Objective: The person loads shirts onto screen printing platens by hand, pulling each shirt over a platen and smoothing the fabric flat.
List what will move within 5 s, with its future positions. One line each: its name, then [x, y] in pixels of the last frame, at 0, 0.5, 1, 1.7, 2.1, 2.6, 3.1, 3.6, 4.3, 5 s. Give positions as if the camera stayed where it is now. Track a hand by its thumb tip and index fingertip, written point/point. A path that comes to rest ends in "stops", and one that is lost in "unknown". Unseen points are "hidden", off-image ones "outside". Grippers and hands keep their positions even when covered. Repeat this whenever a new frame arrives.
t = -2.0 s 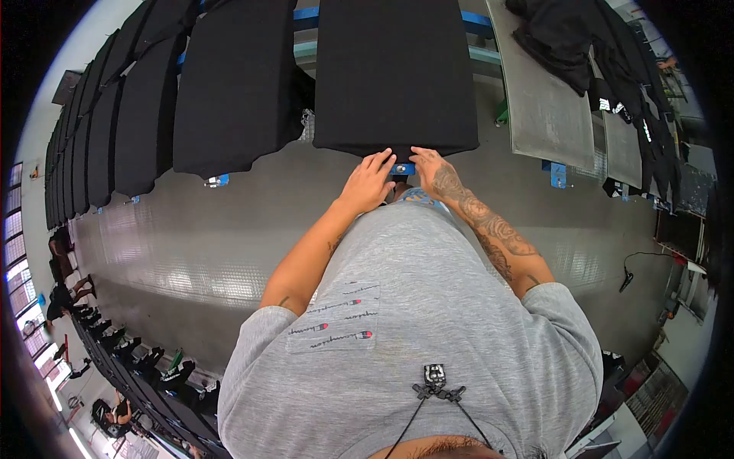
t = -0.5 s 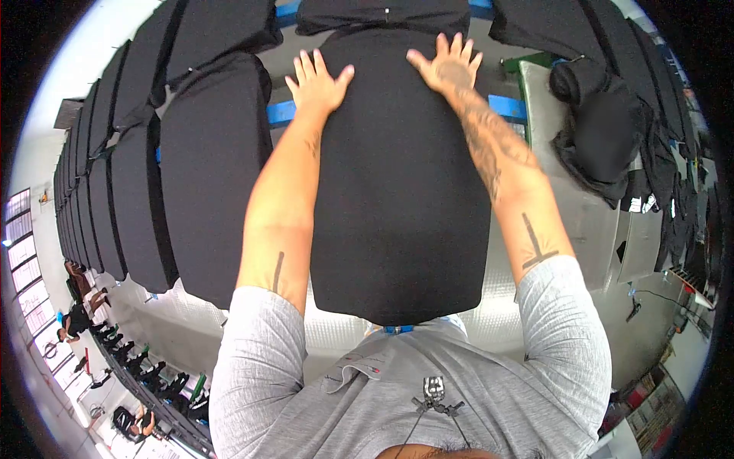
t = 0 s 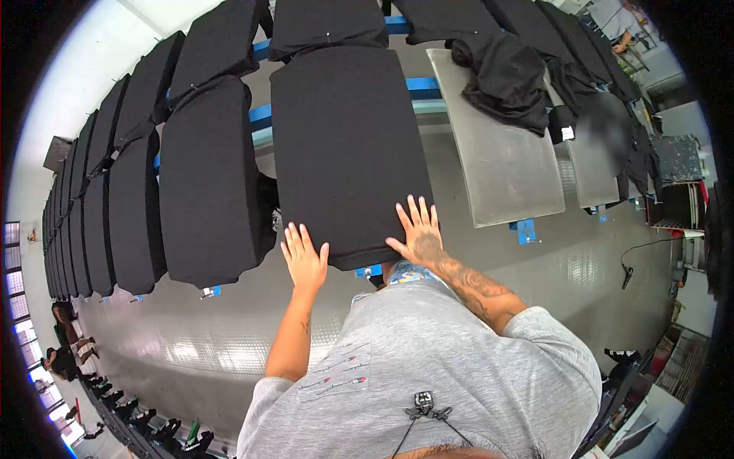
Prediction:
black long-sleeve shirt with white print: [507, 78] [507, 78] [507, 78] [507, 78] [507, 78] [504, 97] [558, 78] [614, 75] [615, 171] [637, 282]
right hand: [392, 242]/[400, 208] [646, 414]/[648, 434] unknown

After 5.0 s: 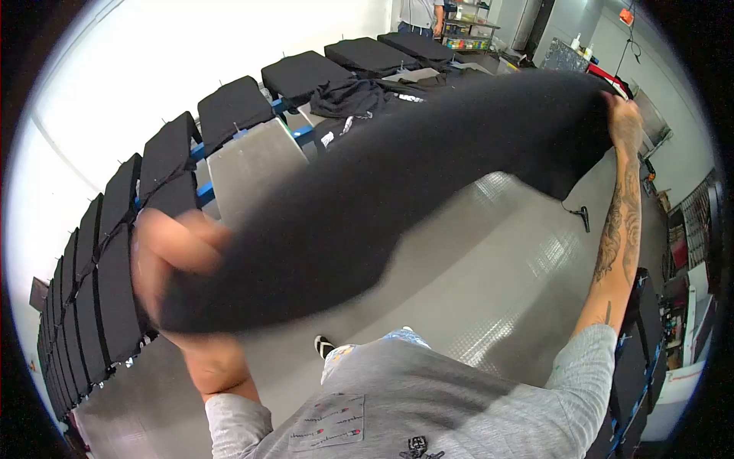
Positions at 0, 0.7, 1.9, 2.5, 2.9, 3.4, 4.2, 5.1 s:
black long-sleeve shirt with white print: [384, 189] [562, 246] [445, 288] [272, 256] [268, 262] [289, 255] [271, 191] [268, 188]
left hand: [199, 290]/[216, 235] [572, 236]/[569, 214] [468, 371]/[426, 350] [65, 389]/[78, 396] [155, 357]/[150, 344] [225, 286]/[223, 285] [196, 153]/[194, 158] [205, 155]/[205, 160]
right hand: [604, 96]/[609, 94] [596, 234]/[598, 205] [537, 208]/[537, 207] [465, 166]/[462, 164] [390, 170]/[393, 151] [348, 188]/[351, 187] [282, 105]/[286, 107] [272, 113]/[277, 115]

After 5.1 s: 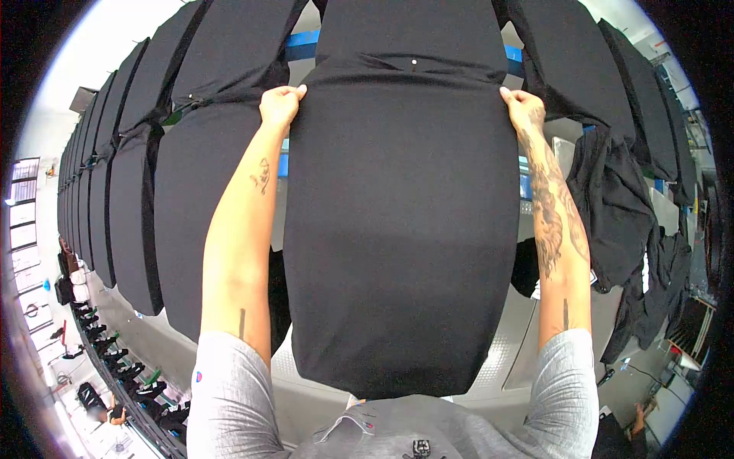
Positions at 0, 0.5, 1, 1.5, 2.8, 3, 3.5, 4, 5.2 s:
black long-sleeve shirt with white print: [401, 224] [398, 265] [390, 285] [402, 274] [401, 246] [401, 246] [401, 252] [398, 243] [401, 264]
left hand: [304, 89]/[302, 96] [282, 345]/[282, 339] [284, 368]/[289, 368] [297, 373]/[297, 372] [285, 206]/[282, 197] [284, 340]/[291, 347] [266, 337]/[278, 327] [269, 339]/[273, 336] [300, 367]/[296, 362]
right hand: [503, 90]/[506, 100] [493, 357]/[491, 354] [470, 389]/[469, 390] [469, 388]/[466, 391] [526, 224]/[535, 208] [490, 352]/[480, 343] [511, 356]/[501, 341] [515, 341]/[506, 328] [466, 383]/[468, 381]

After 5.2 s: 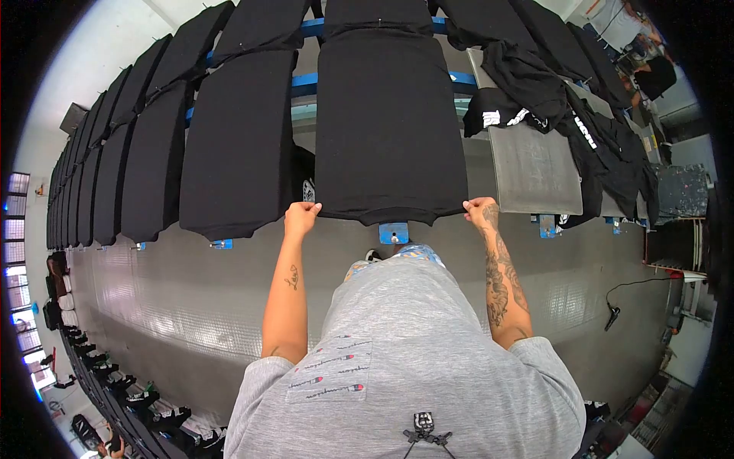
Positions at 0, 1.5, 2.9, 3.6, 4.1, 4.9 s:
black long-sleeve shirt with white print: [388, 124] [390, 127] [386, 123] [384, 111] [383, 105] [384, 118]
left hand: [317, 204]/[312, 207] [308, 204]/[321, 208] [324, 142]/[330, 153] [319, 42]/[325, 49] [313, 54]/[312, 61] [317, 84]/[322, 92]
right hand: [465, 202]/[466, 205] [473, 199]/[462, 203] [455, 143]/[449, 153] [434, 38]/[431, 45] [450, 51]/[450, 55] [449, 77]/[442, 81]

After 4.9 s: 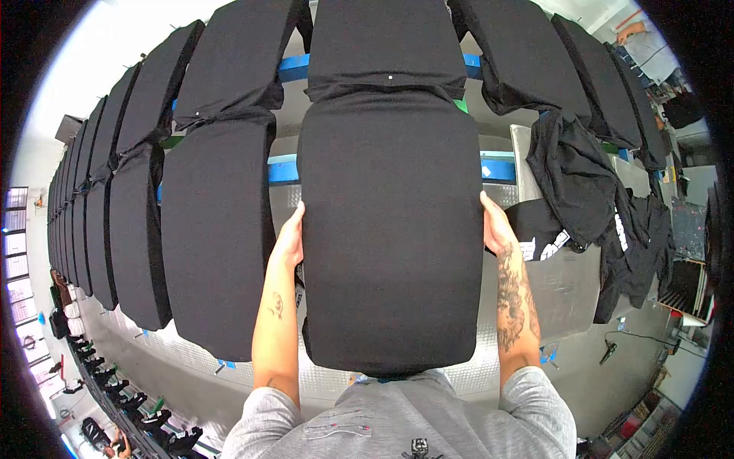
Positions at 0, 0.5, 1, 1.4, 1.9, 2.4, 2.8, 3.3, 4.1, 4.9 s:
left hand: [298, 203]/[308, 202] [284, 180]/[322, 182] [307, 102]/[308, 103] [381, 162]/[369, 123] [389, 280]/[380, 238] [384, 391]/[385, 387] [384, 357]/[382, 354] [376, 398]/[376, 389] [307, 353]/[315, 352] [281, 334]/[285, 337]
right hand: [483, 194]/[473, 189] [492, 177]/[461, 183] [483, 103]/[482, 108] [380, 174]/[378, 135] [395, 282]/[396, 236] [402, 389]/[403, 385] [404, 362]/[406, 358] [400, 388]/[397, 376] [477, 351]/[470, 350] [497, 331]/[497, 329]

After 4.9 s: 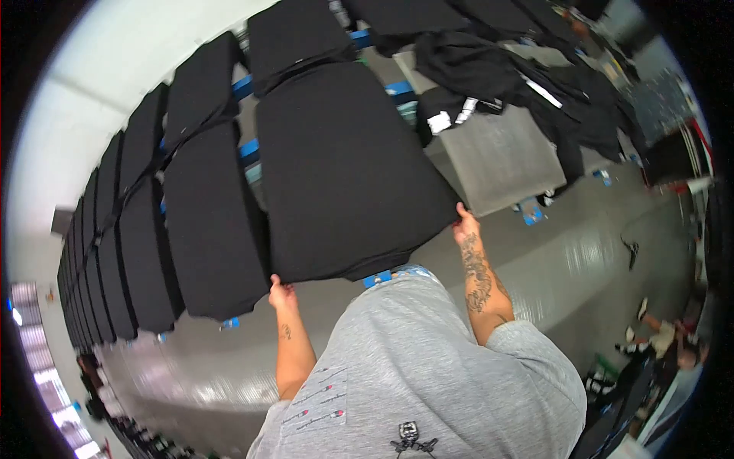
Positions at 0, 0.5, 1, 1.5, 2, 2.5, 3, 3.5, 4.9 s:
black long-sleeve shirt with white print: [464, 67] [464, 67] [464, 67] [464, 67] [464, 67] [464, 67] [464, 67] [464, 67] [503, 99]
black long-sleeve shirt with white print: [577, 109] [577, 109] [577, 109] [577, 109] [577, 109] [577, 109] [577, 109] [577, 109] [611, 100]
left hand: [273, 273]/[278, 278] [284, 265]/[281, 269] [276, 216]/[296, 218] [286, 220]/[281, 224] [299, 111]/[273, 101] [321, 134]/[304, 115] [375, 286]/[372, 263] [360, 249]/[364, 237] [494, 127]/[484, 120]
right hand: [458, 201]/[461, 203] [445, 203]/[458, 198] [415, 156]/[402, 178] [396, 187]/[422, 164] [321, 97]/[347, 72] [322, 114]/[332, 86] [406, 280]/[391, 259] [496, 129]/[496, 122] [634, 116]/[636, 113]

